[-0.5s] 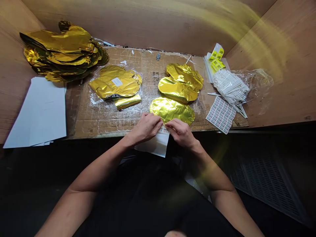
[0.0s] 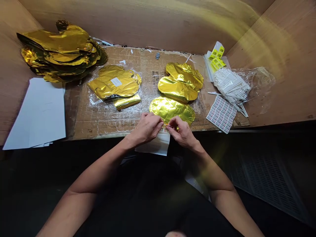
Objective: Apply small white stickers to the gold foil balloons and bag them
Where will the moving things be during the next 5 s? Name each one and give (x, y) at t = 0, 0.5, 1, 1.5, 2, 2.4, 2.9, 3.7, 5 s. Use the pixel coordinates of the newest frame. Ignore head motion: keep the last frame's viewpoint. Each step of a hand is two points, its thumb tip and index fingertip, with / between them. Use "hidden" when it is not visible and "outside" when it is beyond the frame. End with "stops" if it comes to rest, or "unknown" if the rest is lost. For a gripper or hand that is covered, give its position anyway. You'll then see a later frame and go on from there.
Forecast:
white sticker sheet: (156, 144) (154, 149) (151, 147) (151, 144) (149, 144) (152, 141) (156, 138) (149, 146) (156, 137)
gold foil balloon: (180, 85) (180, 85) (180, 85) (180, 85) (183, 80) (185, 75) stops
gold foil balloon: (172, 109) (172, 109) (171, 109) (171, 108) (173, 106) (176, 103) (176, 103) (175, 102) (174, 102)
left hand: (162, 123)/(161, 126) (161, 122)/(158, 128) (161, 128)/(161, 129) (159, 130)/(160, 131) (160, 128)/(160, 129) (160, 126)/(158, 122) (163, 126)/(158, 127) (161, 125)/(160, 128) (162, 122)/(160, 125)
right hand: (167, 127)/(168, 126) (169, 127)/(165, 125) (170, 118)/(172, 121) (169, 120)/(171, 122) unknown

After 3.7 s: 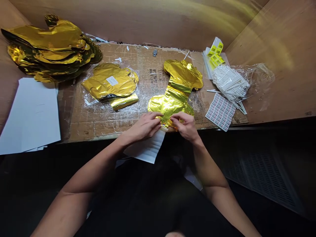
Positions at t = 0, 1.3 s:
white sticker sheet: (148, 146) (155, 138)
right hand: (169, 120)/(168, 122) (171, 109)/(174, 110)

